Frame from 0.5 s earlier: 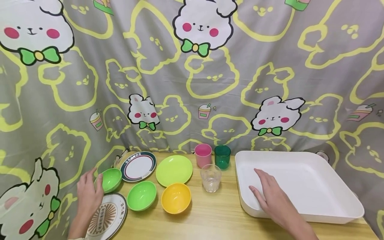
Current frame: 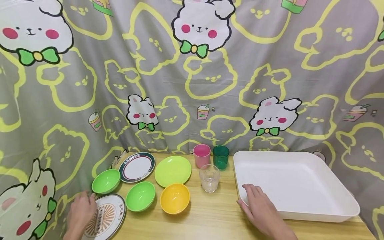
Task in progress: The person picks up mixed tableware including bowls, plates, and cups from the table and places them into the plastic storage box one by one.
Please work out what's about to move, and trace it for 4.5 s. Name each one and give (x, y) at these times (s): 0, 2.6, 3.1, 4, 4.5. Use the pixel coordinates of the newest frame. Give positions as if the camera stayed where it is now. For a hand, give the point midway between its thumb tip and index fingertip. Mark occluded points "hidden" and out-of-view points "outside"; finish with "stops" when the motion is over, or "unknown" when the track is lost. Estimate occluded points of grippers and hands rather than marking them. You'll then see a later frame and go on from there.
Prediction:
white plate with orange sunburst pattern: (103, 217) hidden (132, 175) (176, 160) (189, 161)

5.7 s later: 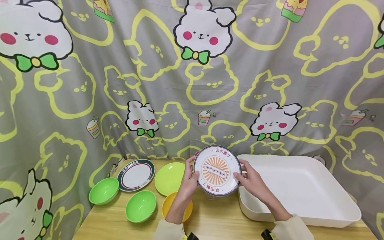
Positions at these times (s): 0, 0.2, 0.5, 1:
white plate with orange sunburst pattern: (217, 171) (220, 173) (223, 174) (245, 172)
left hand: (197, 165) (200, 166) (203, 167) (203, 171)
right hand: (237, 168) (240, 169) (243, 169) (264, 163)

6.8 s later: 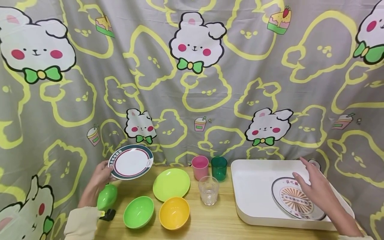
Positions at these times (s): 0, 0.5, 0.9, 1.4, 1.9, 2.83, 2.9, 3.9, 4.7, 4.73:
white plate with teal and red rim: (130, 162) (134, 157) (138, 156) (146, 157) (159, 159) (188, 168) (190, 169) (206, 178) (216, 176) (217, 175)
left hand: (109, 165) (111, 163) (116, 163) (125, 162) (139, 164) (169, 167) (171, 167) (187, 171) (193, 172) (193, 172)
right hand: (300, 166) (297, 160) (295, 158) (286, 155) (266, 154) (234, 162) (233, 163) (224, 173) (237, 169) (238, 168)

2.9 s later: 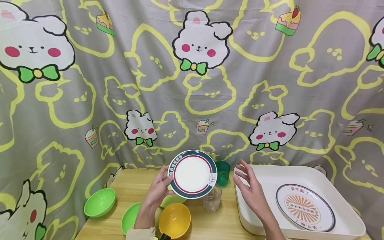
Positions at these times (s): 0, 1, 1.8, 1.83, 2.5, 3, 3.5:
white plate with teal and red rim: (192, 174) (209, 184) (219, 182) (221, 181) (262, 179) (285, 186) (303, 193)
left hand: (172, 172) (189, 176) (195, 178) (195, 177) (179, 176) (171, 171) (163, 175)
right hand: (237, 168) (227, 179) (241, 174) (243, 174) (284, 168) (305, 170) (318, 172)

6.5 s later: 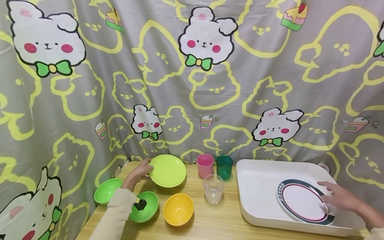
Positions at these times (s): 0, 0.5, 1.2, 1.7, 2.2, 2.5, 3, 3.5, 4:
lime green plate: (167, 171) (167, 165) (178, 162) (190, 165) (203, 170) (209, 173) (216, 175) (220, 177) (245, 177)
left hand: (152, 166) (151, 163) (161, 160) (172, 163) (186, 166) (192, 168) (199, 169) (200, 172) (184, 174)

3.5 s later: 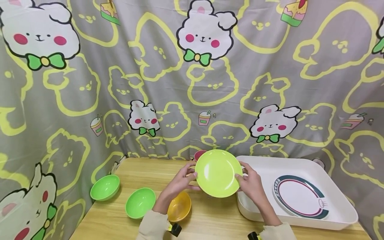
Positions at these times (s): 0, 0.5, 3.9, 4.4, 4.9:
lime green plate: (218, 173) (243, 173) (300, 197) stops
green bowl: (105, 188) (105, 188) hidden (117, 178) (125, 173)
left hand: (198, 169) (181, 171) unknown
right hand: (238, 169) (263, 167) (328, 190) (318, 179) (301, 173)

